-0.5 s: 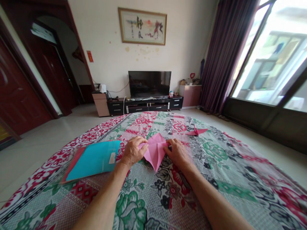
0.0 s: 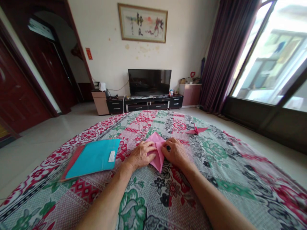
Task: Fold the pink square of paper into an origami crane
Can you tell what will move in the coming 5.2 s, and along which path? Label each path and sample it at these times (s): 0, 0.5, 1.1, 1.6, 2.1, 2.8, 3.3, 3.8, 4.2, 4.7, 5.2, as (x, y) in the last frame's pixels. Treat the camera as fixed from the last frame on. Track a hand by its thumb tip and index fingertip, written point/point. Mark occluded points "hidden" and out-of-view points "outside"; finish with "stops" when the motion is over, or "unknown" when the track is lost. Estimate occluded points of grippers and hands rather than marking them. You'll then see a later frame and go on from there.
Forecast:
left hand: (154, 154)/(158, 151) (154, 155)/(157, 150) (150, 154)/(158, 145) (153, 153)/(160, 151) (156, 155)/(159, 152) (155, 151)/(159, 150) (160, 155)/(161, 148) (161, 155)/(160, 147) (160, 155)/(160, 146) stops
right hand: (164, 146)/(163, 146) (164, 149)/(163, 145) (164, 148)/(164, 146) (163, 154)/(162, 148) (168, 167)/(159, 161) (170, 171)/(160, 168) (170, 173)/(160, 169) (172, 172)/(160, 170) (171, 173)/(160, 170) (172, 175)/(160, 172) (172, 175)/(159, 174)

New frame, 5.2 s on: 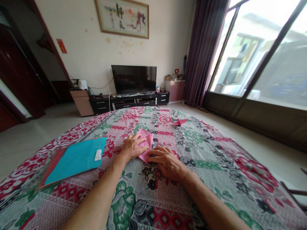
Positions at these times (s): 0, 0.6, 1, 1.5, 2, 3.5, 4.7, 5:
left hand: (146, 147)/(147, 140) (147, 147)/(147, 141) (148, 147)/(146, 141) (149, 147)/(151, 139) (150, 149)/(151, 141) (152, 158)/(150, 141) (127, 139)/(127, 143) (126, 138)/(128, 141)
right hand: (158, 163)/(146, 164) (158, 163)/(146, 163) (158, 163)/(147, 164) (158, 162)/(146, 162) (159, 162)/(147, 162) (153, 140)/(150, 139) (148, 147)/(147, 129) (157, 143)/(155, 127)

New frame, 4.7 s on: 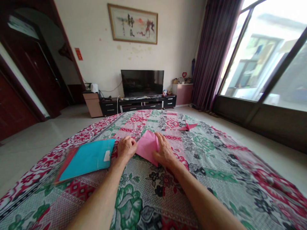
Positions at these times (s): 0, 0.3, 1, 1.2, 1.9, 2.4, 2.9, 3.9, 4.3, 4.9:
pink square of paper: (148, 147) (150, 145) (151, 141) (151, 142) stops
left hand: (134, 142)/(134, 145) (134, 141)/(135, 144) (134, 138)/(134, 140) (134, 138)/(134, 140) (134, 137)/(134, 140) (134, 135)/(133, 136) (134, 135)/(134, 135) (138, 137)/(139, 133) stops
right hand: (155, 152)/(154, 133) (164, 147)/(163, 131) (166, 143)/(166, 131) (165, 142)/(166, 131) (165, 141)/(166, 131) (165, 141)/(166, 132) (165, 140)/(165, 131) (164, 138)/(163, 132) (163, 139)/(161, 134) (163, 140)/(161, 135)

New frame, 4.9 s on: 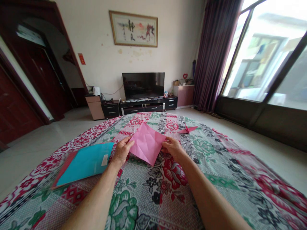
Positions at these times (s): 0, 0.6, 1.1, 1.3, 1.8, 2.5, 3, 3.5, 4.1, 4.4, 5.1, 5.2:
pink square of paper: (148, 143) (147, 144) (145, 143) (146, 142) (146, 140) (145, 141) (145, 141) (144, 139) stops
left hand: (136, 141)/(136, 136) (136, 141)/(137, 136) (131, 136)/(137, 134) (132, 139)/(139, 137) (131, 138)/(136, 140) (140, 143)/(144, 141) (142, 143)/(145, 138) (141, 142)/(141, 134) (138, 138)/(138, 140) (135, 138)/(135, 143) (144, 141)/(144, 144) (139, 138)/(139, 144)
right hand: (161, 144)/(159, 139) (157, 142)/(155, 143) (153, 146)/(154, 142) (153, 145)/(154, 141) (154, 144)/(155, 140) (149, 146)/(151, 142) (148, 146)/(150, 142) (147, 145)/(150, 140) (143, 153)/(147, 141) stops

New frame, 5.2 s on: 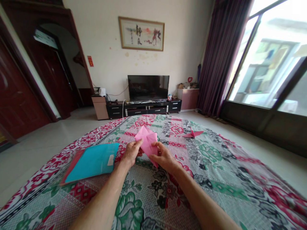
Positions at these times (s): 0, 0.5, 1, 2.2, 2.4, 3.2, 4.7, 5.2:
pink square of paper: (148, 141) (146, 136) (147, 136) (150, 141) (152, 144) (153, 144) (151, 144) (150, 144)
left hand: (145, 140)/(144, 146) (140, 137)/(141, 140) (137, 140)/(140, 141) (142, 149)/(142, 147) unknown
right hand: (150, 156)/(152, 145) (157, 147)/(155, 143) (159, 145)/(158, 144) (164, 142)/(164, 143) (163, 143)/(163, 144) (167, 144)/(165, 142) (164, 146)/(164, 146) (163, 146)/(165, 145)

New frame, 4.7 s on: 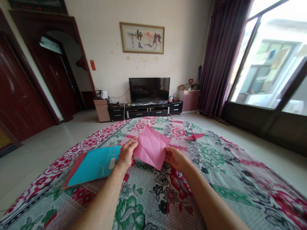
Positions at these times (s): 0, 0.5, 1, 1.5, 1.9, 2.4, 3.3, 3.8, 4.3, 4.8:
left hand: (139, 142)/(137, 137) (139, 142)/(137, 136) (140, 142)/(139, 136) (142, 145)/(138, 135) (147, 149)/(147, 148) (143, 149)/(144, 147) (140, 145)/(140, 139) (140, 144)/(139, 139) (140, 145)/(139, 139) (143, 147)/(145, 143)

